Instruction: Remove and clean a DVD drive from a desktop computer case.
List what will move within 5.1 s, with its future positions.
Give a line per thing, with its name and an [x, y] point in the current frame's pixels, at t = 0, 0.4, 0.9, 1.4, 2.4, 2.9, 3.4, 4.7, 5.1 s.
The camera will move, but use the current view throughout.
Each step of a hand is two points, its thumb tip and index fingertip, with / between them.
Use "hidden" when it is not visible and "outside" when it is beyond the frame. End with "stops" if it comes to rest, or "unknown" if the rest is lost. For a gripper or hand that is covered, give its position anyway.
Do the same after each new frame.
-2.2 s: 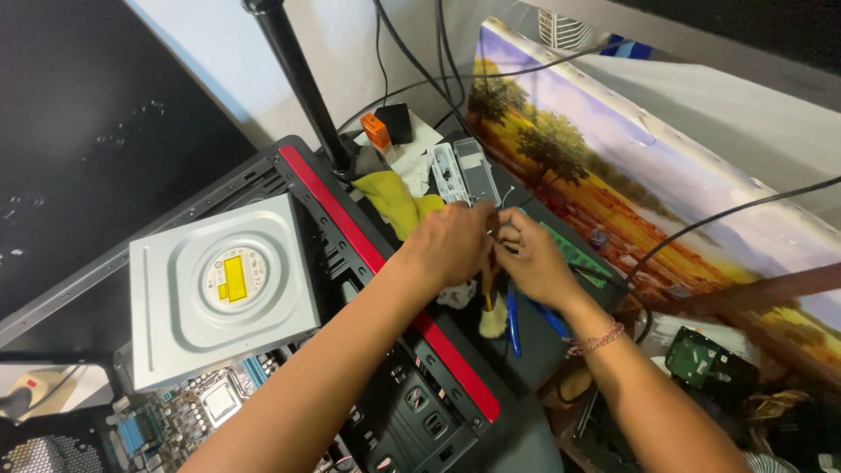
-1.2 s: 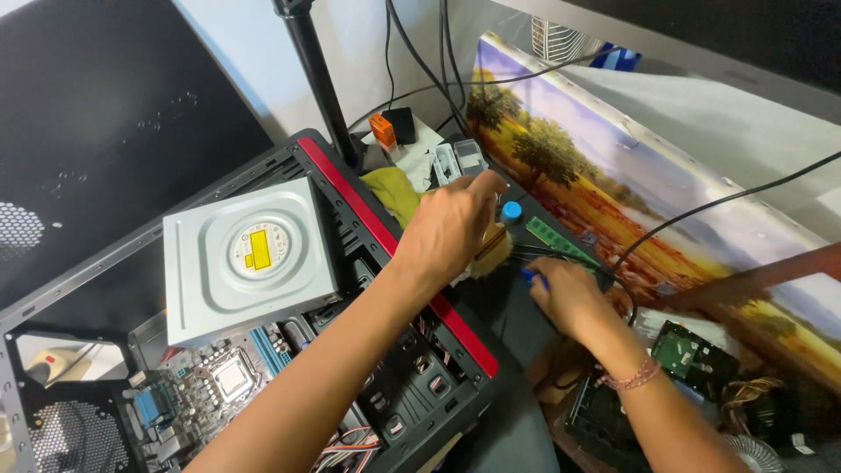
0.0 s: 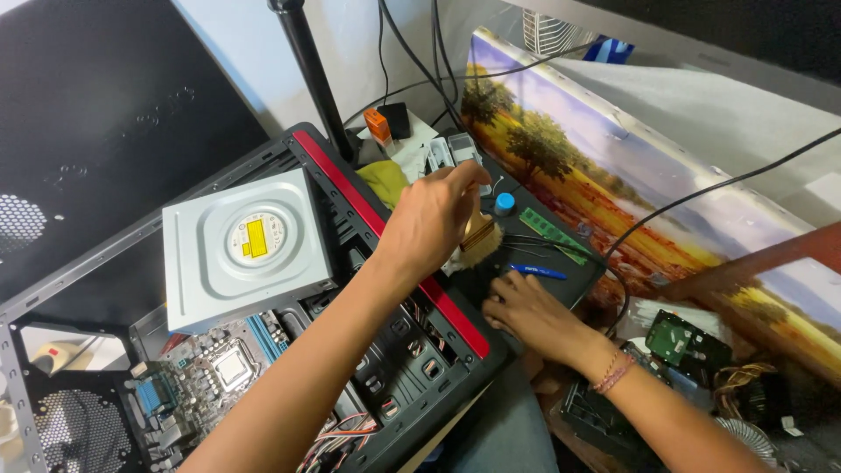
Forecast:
silver DVD drive with yellow label: [246, 248] [246, 248] [246, 248] [273, 250] [315, 246] [302, 252] stops
wooden paintbrush with red tip: [476, 223] [465, 221] [374, 210] [255, 172] [237, 192] [233, 222] [253, 219] [229, 226] [224, 206]
left hand: [473, 194]/[482, 180] [457, 196]/[464, 175] [360, 193]/[356, 162] [198, 246]/[162, 206] [273, 306]/[189, 241] [257, 351]/[172, 241] [251, 352]/[172, 233] [256, 352]/[170, 236] [255, 352]/[189, 239]
right hand: [494, 326]/[495, 321] [495, 266]/[490, 256] [392, 224]/[396, 188] [236, 195]/[247, 170] [217, 217]/[203, 192] [212, 246]/[192, 223] [234, 247]/[214, 229] [209, 242]/[197, 217] [204, 233]/[195, 207]

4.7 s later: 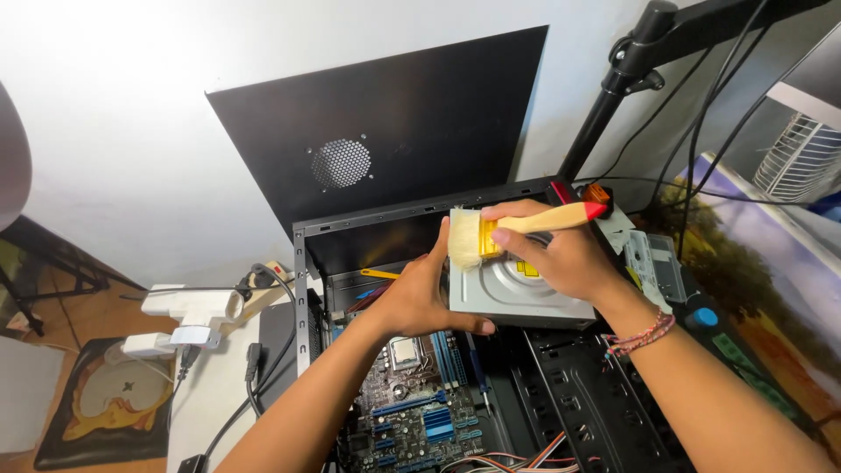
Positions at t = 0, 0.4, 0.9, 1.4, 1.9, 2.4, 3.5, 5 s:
wooden paintbrush with red tip: [520, 226] [514, 209] [528, 234] [555, 254] [539, 253] [531, 275] [564, 255] [614, 254]
right hand: [502, 230]/[495, 209] [491, 223]/[488, 201] [510, 236]/[499, 223] [540, 261]/[520, 254] [518, 265]/[511, 246] [508, 298]/[497, 281] [544, 263]/[531, 251] [585, 271]/[574, 266]

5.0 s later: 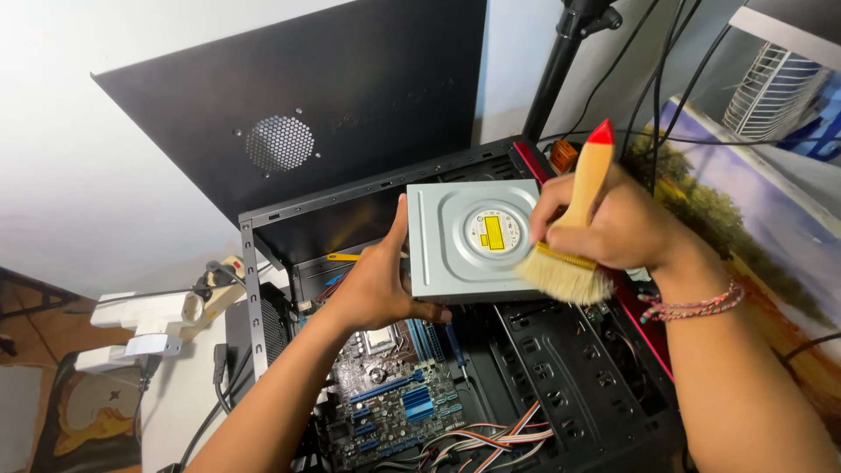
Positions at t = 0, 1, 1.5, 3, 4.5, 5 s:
silver DVD drive with yellow label: [484, 239] [479, 241] [479, 259] [503, 349] [513, 350] [513, 348]
wooden paintbrush with red tip: [578, 217] [563, 159] [562, 162] [498, 234] [482, 225] [496, 229]
left hand: [443, 321]/[404, 191] [439, 237]/[410, 210] [432, 236]/[409, 223] [446, 303]/[430, 304] [474, 326]/[432, 302] [473, 323]/[433, 288]
right hand: [550, 238]/[539, 233] [543, 162]/[547, 157] [542, 156]/[545, 149] [480, 256]/[480, 244] [460, 239]/[456, 232] [474, 251]/[474, 243]

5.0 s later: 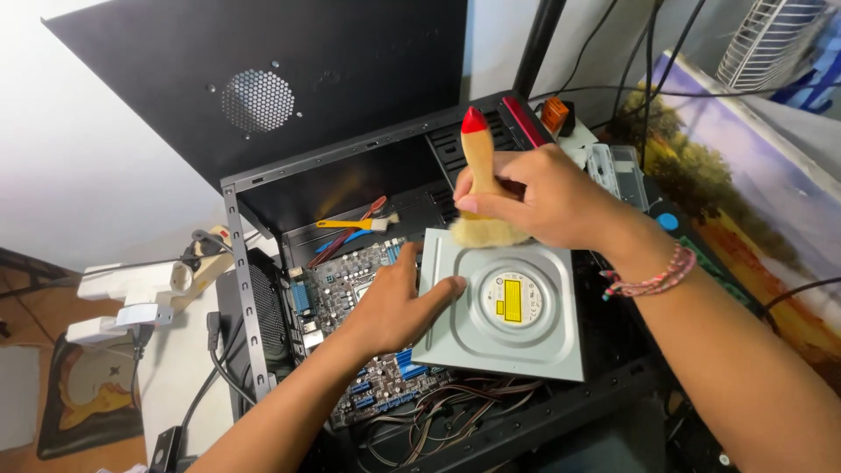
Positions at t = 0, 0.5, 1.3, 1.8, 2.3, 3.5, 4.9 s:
wooden paintbrush with red tip: [484, 181] [563, 217] [580, 217] [598, 198] [602, 201] [437, 202] [442, 262]
left hand: [461, 280]/[421, 248] [456, 277]/[417, 248] [456, 277]/[417, 247] [455, 277]/[418, 246] [458, 279]/[418, 249] [461, 283]/[421, 260] [427, 382]/[438, 253]
right hand: [462, 205]/[461, 197] [539, 226]/[539, 219] [561, 217]/[554, 222] [570, 209]/[567, 210] [573, 213]/[568, 215] [423, 223]/[427, 206] [431, 291]/[415, 271]

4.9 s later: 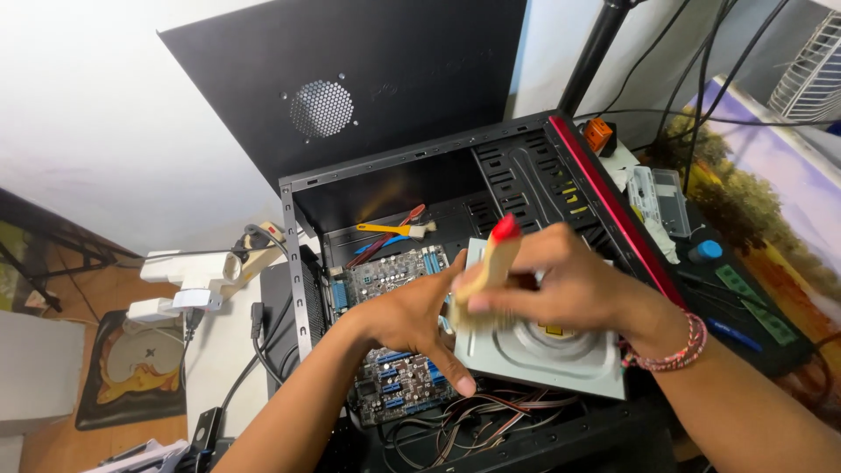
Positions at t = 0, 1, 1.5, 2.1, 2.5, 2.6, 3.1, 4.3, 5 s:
wooden paintbrush with red tip: [489, 276] [512, 246] [517, 269] [564, 296] [596, 300] [567, 306] [585, 324] [609, 218] [631, 224]
left hand: [466, 392]/[477, 267] [472, 396]/[476, 257] [473, 392]/[460, 250] [463, 391]/[465, 253] [459, 392]/[472, 257] [459, 393]/[469, 255] [462, 392]/[474, 255] [461, 384]/[471, 253] [466, 384]/[462, 248]
right hand: [477, 303]/[462, 283] [489, 270]/[476, 257] [495, 285]/[479, 275] [548, 334]/[530, 325] [568, 334]/[547, 318] [543, 342]/[521, 324] [556, 363]/[535, 343] [579, 236]/[572, 226] [596, 235]/[595, 226]

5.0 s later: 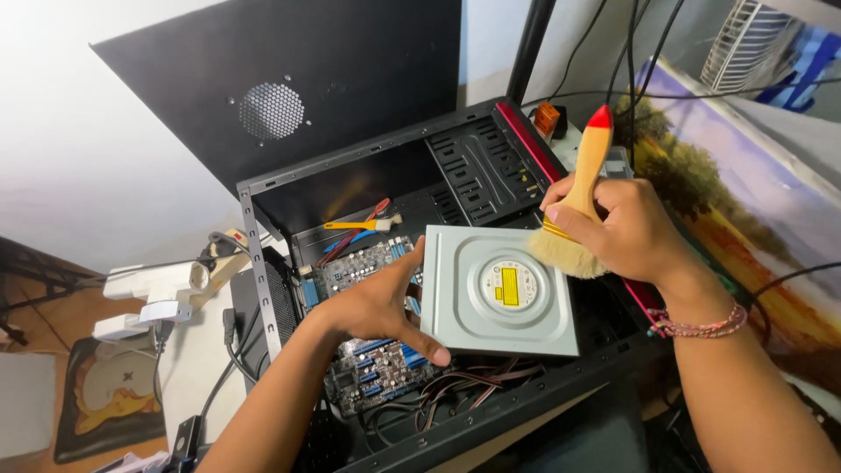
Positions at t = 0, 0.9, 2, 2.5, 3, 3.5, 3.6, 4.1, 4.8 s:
silver DVD drive with yellow label: [498, 290] [495, 285] [499, 290] [484, 291] [439, 304] [405, 260] [407, 255] [403, 251] [424, 262]
wooden paintbrush with red tip: [581, 196] [607, 241] [535, 188] [481, 208] [458, 214] [462, 203] [462, 197] [454, 220] [462, 225]
left hand: [440, 363]/[429, 235] [467, 371]/[448, 216] [472, 305]/[422, 226] [449, 292]/[426, 228] [392, 298]/[380, 191] [391, 252]/[316, 188] [404, 254]/[333, 206] [449, 280]/[315, 204] [449, 330]/[355, 186]
right hand: [550, 209]/[550, 201] [579, 253]/[568, 253] [528, 205]/[514, 197] [461, 237]/[461, 219] [430, 261]/[422, 244] [419, 250]/[442, 219] [419, 244]/[455, 219] [407, 256]/[445, 225] [442, 211]/[431, 217]

